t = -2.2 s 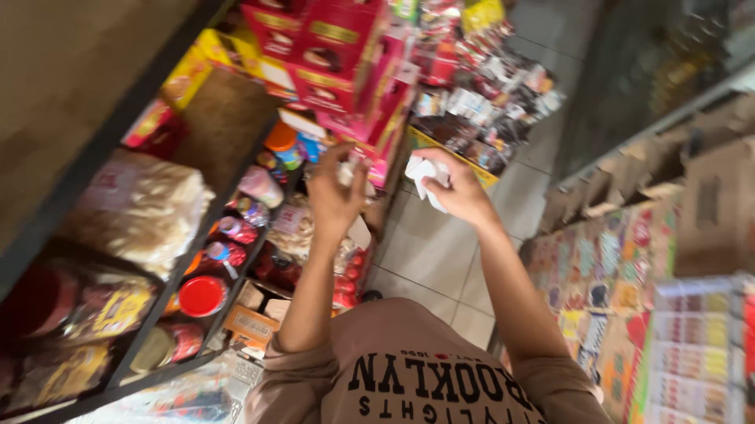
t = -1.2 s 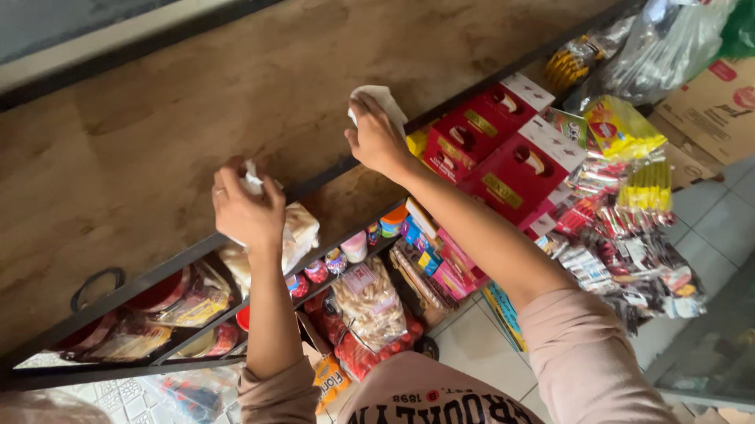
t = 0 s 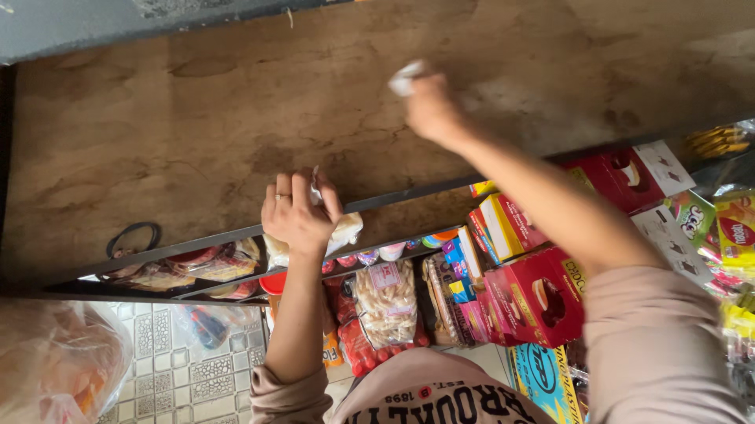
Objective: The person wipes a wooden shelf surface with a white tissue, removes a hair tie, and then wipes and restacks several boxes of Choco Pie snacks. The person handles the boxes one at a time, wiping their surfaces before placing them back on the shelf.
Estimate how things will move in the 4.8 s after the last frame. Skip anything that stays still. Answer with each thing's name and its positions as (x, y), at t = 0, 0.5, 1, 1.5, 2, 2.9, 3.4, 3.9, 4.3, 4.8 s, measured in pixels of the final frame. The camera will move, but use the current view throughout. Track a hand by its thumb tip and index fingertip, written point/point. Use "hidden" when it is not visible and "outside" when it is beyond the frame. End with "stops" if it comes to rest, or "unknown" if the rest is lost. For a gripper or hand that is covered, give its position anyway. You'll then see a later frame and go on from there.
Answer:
small crumpled white tissue: (407, 78) (424, 126) (435, 99) (402, 170) (561, 58) (255, 66) (235, 162) (222, 222) (48, 261) (89, 235)
larger white tissue wad: (315, 192) (309, 188) (309, 191) (306, 189) (309, 196) (305, 197) (252, 201) (191, 236) (182, 243) (170, 243)
left hand: (316, 173)/(312, 176) (310, 172)/(306, 183) (309, 176)/(307, 180) (306, 174)/(303, 181) (309, 178)/(307, 188) (301, 180)/(298, 191) (240, 196)/(238, 192) (197, 242)/(181, 239) (212, 256)/(190, 258) (199, 258)/(178, 256)
right hand: (412, 100)/(406, 91) (456, 132)/(431, 131) (453, 119)/(443, 107) (432, 172)/(422, 178) (568, 64)/(559, 55) (267, 74)/(250, 53) (262, 168)/(252, 167) (266, 211)/(246, 222) (114, 236)/(87, 253) (62, 242)/(26, 242)

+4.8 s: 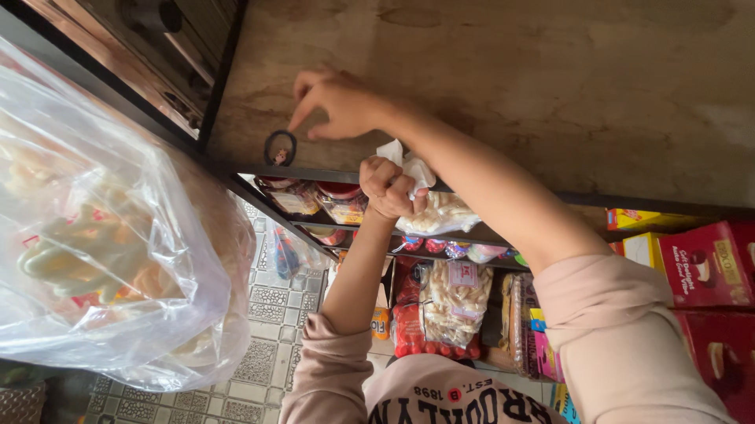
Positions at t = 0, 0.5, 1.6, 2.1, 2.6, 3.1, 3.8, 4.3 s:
small crumpled white tissue: (359, 136) (394, 124) (394, 124) (394, 124) (394, 124) (354, 102) outside outside
larger white tissue wad: (407, 165) (406, 160) (431, 163) (432, 164) (428, 159) (426, 157) (424, 153) (435, 152)
blue hair tie with pink charm: (280, 148) (311, 134) outside hidden hidden hidden outside outside
left hand: (426, 186)/(408, 179) (427, 170)/(408, 170) (434, 155)/(425, 157) (435, 157)/(426, 161) (428, 157)/(421, 153) (418, 152)/(408, 148) (428, 157)/(419, 151) (440, 156)/(429, 151)
right hand: (315, 139)/(295, 130) (310, 132)/(309, 127) outside unknown

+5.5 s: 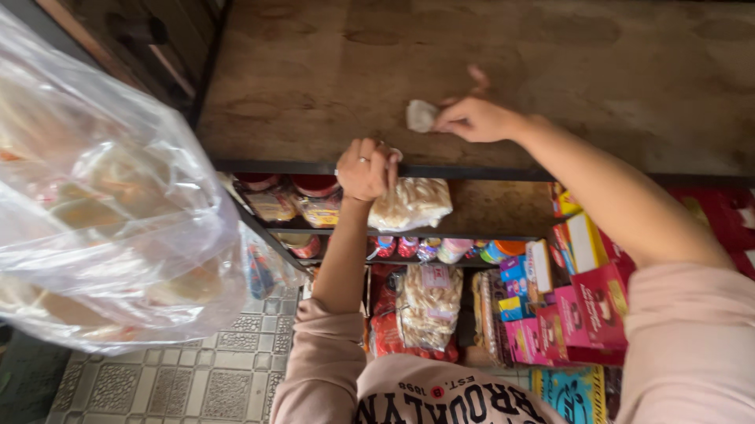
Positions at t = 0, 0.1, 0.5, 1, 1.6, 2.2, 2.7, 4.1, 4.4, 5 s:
small crumpled white tissue: (421, 115) (461, 117) (660, 125) (553, 116) (565, 112) (615, 121) outside (638, 118) (736, 120) outside
larger white tissue wad: (394, 154) (396, 156) (391, 156) (392, 152) (387, 149) (560, 138) (543, 173) (581, 180) (647, 185) outside
left hand: (393, 153)/(385, 148) (394, 154)/(386, 150) (390, 152)/(382, 149) (390, 146)/(383, 144) (384, 139)/(378, 141) (565, 112)/(549, 117) (561, 100)/(541, 113) (657, 125)/(632, 125) (741, 135)/(729, 129) outside
right hand: (448, 130)/(439, 132) (486, 134)/(477, 133) (660, 146)/(653, 137) (541, 147)/(553, 132) (571, 117)/(567, 98) (633, 143)/(625, 139) outside (647, 132)/(644, 128) (753, 137)/(738, 123) outside

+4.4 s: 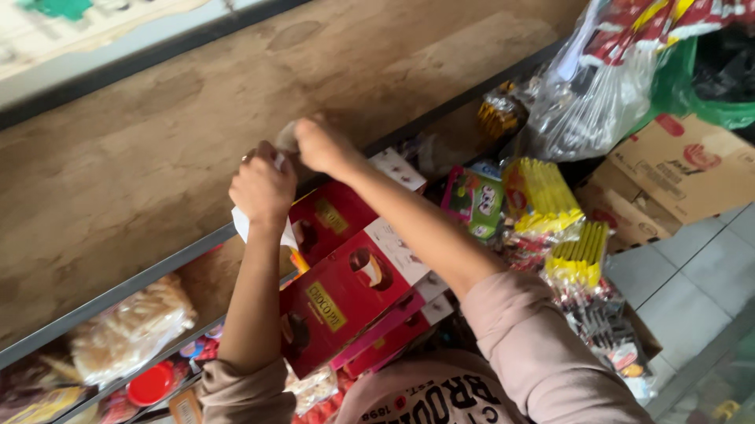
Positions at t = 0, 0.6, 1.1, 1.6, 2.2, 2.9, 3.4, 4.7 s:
small crumpled white tissue: (288, 137) (508, 38) (459, 25) outside (429, 38) (362, 65) outside (334, 119)
larger white tissue wad: (254, 226) (343, 161) (444, 104) (450, 100) (434, 97) (332, 155) (333, 152) (224, 220)
left hand: (279, 156)/(269, 156) (398, 120)/(389, 110) (499, 65)/(497, 56) (504, 64)/(503, 52) (495, 62)/(494, 54) (370, 98)/(363, 102) (383, 104)/(376, 100) (279, 165)/(272, 156)
right hand: (303, 143)/(289, 139) (511, 49)/(507, 46) (471, 31)/(467, 28) outside (445, 45)/(440, 40) (382, 64)/(377, 69) outside (357, 120)/(347, 124)

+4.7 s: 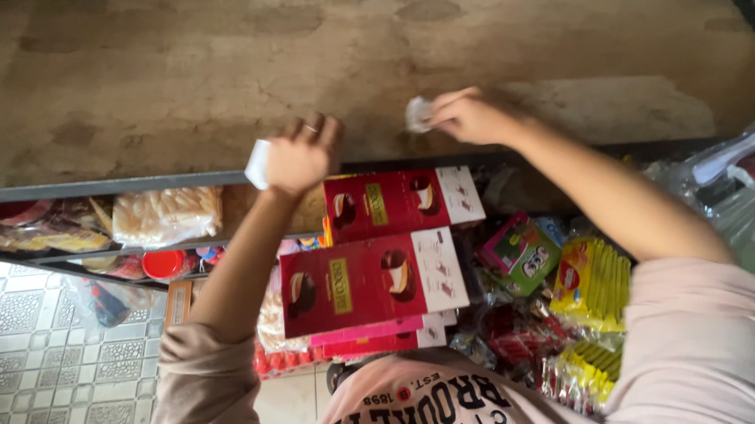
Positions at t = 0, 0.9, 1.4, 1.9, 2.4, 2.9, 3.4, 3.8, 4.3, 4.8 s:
small crumpled white tissue: (418, 114) (347, 123) (235, 131) (249, 95) (347, 127) (289, 206) (171, 194) (225, 186) (280, 225) (259, 198)
larger white tissue wad: (258, 164) (186, 192) (179, 195) (210, 141) (218, 166) (227, 251) (227, 283) (238, 253) (353, 243) (404, 233)
left hand: (334, 137)/(331, 126) (230, 129)/(225, 137) (206, 144)/(208, 139) (200, 143)/(204, 139) (211, 143)/(211, 130) (245, 214)/(249, 202) (173, 245)/(190, 230) (222, 245)/(245, 234) (256, 244)/(260, 243) (262, 211)/(252, 214)
right hand: (439, 126)/(428, 125) (354, 147)/(353, 143) (244, 153)/(239, 145) (254, 107)/(254, 103) (346, 126)/(340, 120) (274, 200)/(270, 190) (196, 297)/(181, 244) (245, 300)/(208, 273) (365, 258)/(351, 237) (415, 252)/(408, 229)

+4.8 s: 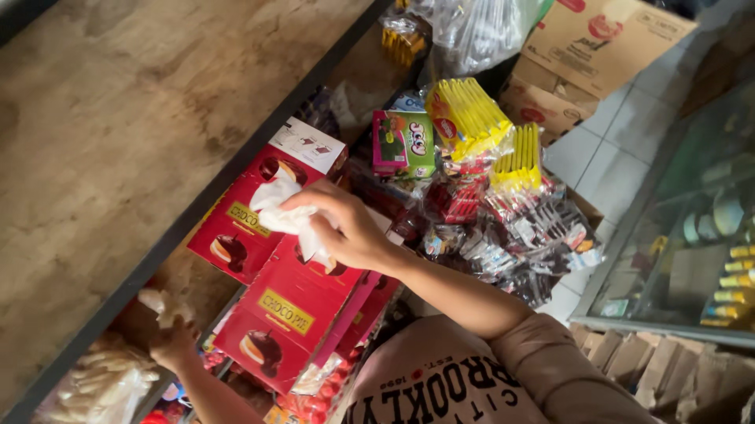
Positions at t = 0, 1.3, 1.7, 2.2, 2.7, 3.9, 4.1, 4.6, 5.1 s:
larger white tissue wad: (289, 214) (327, 204) (298, 254) (306, 252) (345, 199) (370, 171) (374, 167) (308, 241) (344, 183)
left hand: (177, 310)/(171, 322) (349, 348)/(250, 268) (348, 358)/(233, 279) (322, 335)/(246, 282) (311, 288)/(289, 245) (339, 275)/(315, 223) (344, 272)/(316, 222) (300, 265)/(274, 224) (258, 257)/(257, 227)
right hand: (315, 219)/(288, 209) (362, 237)/(321, 218) (324, 298)/(294, 270) (333, 287)/(301, 266) (347, 242)/(330, 208) (355, 184)/(361, 180) (365, 191)/(371, 171) (330, 285)/(312, 256) (346, 240)/(337, 191)

